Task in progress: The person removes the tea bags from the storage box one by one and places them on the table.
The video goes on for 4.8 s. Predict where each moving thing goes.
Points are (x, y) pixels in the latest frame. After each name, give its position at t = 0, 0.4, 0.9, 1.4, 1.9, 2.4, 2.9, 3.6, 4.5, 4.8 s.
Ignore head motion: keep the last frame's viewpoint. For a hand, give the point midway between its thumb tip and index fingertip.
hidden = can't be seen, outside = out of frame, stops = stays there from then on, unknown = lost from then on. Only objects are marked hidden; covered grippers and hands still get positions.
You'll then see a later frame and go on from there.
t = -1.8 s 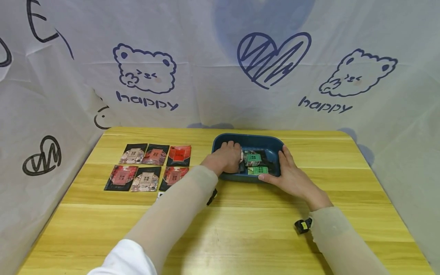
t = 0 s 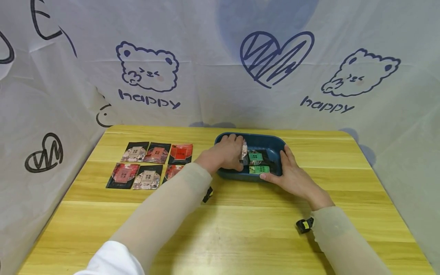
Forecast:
beige and black tea bag: (245, 153) (245, 153) (240, 157) (231, 161) (219, 166) (201, 169) (174, 177) (146, 194) (146, 203) (145, 203)
left hand: (241, 151) (241, 153) (237, 156) (229, 160) (218, 165) (202, 168) (178, 175) (152, 191) (151, 199) (151, 199)

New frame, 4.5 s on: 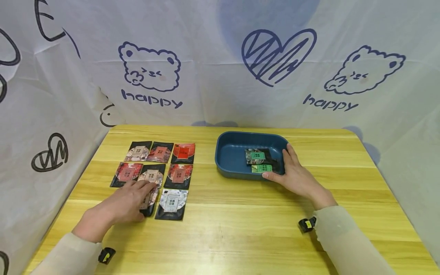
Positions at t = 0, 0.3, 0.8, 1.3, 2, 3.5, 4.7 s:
dark green and black tea bag: (258, 157) (258, 157) (258, 157) (258, 157) (265, 155) hidden (249, 155)
left hand: (153, 198) (153, 198) (164, 185) (224, 158) (257, 159) (246, 156) (246, 152)

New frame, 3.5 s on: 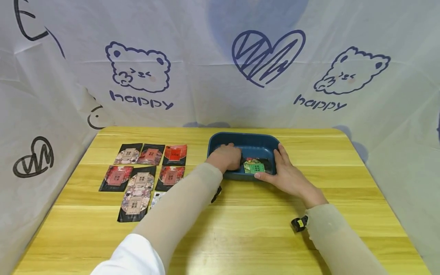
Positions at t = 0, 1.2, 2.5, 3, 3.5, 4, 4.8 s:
dark green and black tea bag: hidden (241, 155) (210, 157) (160, 163) (117, 188) (111, 204) (111, 206)
left hand: (238, 157) (238, 152) (210, 156) (162, 162) (123, 186) (114, 197) (113, 197)

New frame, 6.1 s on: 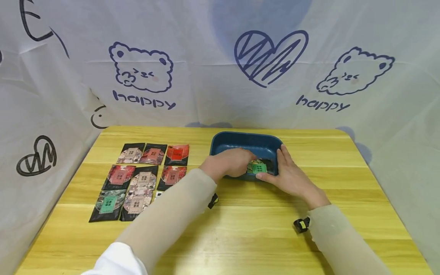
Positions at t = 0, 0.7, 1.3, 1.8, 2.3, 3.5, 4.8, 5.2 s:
bright green and black tea bag: (259, 167) (258, 166) (256, 164) (238, 151) (239, 155) (243, 161) (240, 161) (241, 151)
left hand: (249, 161) (249, 163) (249, 160) (241, 161) (236, 155) (238, 155) (239, 154) (241, 146)

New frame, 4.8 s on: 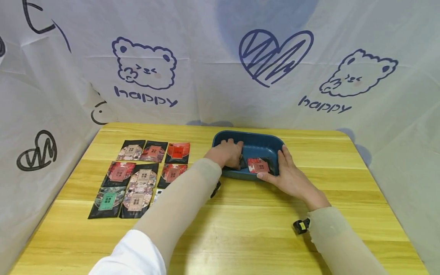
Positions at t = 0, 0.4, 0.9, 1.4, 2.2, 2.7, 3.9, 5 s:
bright green and black tea bag: (241, 160) (243, 150) (220, 150) (185, 174) (167, 231) (164, 239) (167, 248) (167, 248)
left hand: (240, 154) (243, 145) (220, 147) (187, 170) (170, 224) (168, 232) (198, 188) (255, 160)

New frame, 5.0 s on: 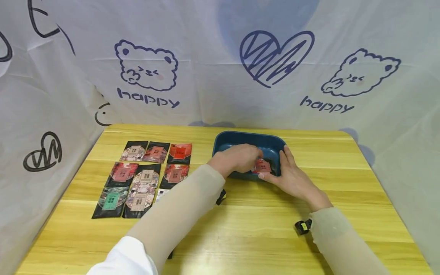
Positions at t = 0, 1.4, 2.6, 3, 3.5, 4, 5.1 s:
red and black tea bag: (263, 166) (249, 158) (248, 164) (248, 163) (248, 148) (225, 147) (141, 203)
left hand: (256, 160) (241, 163) (246, 155) (245, 155) (244, 147) (224, 146) (146, 200)

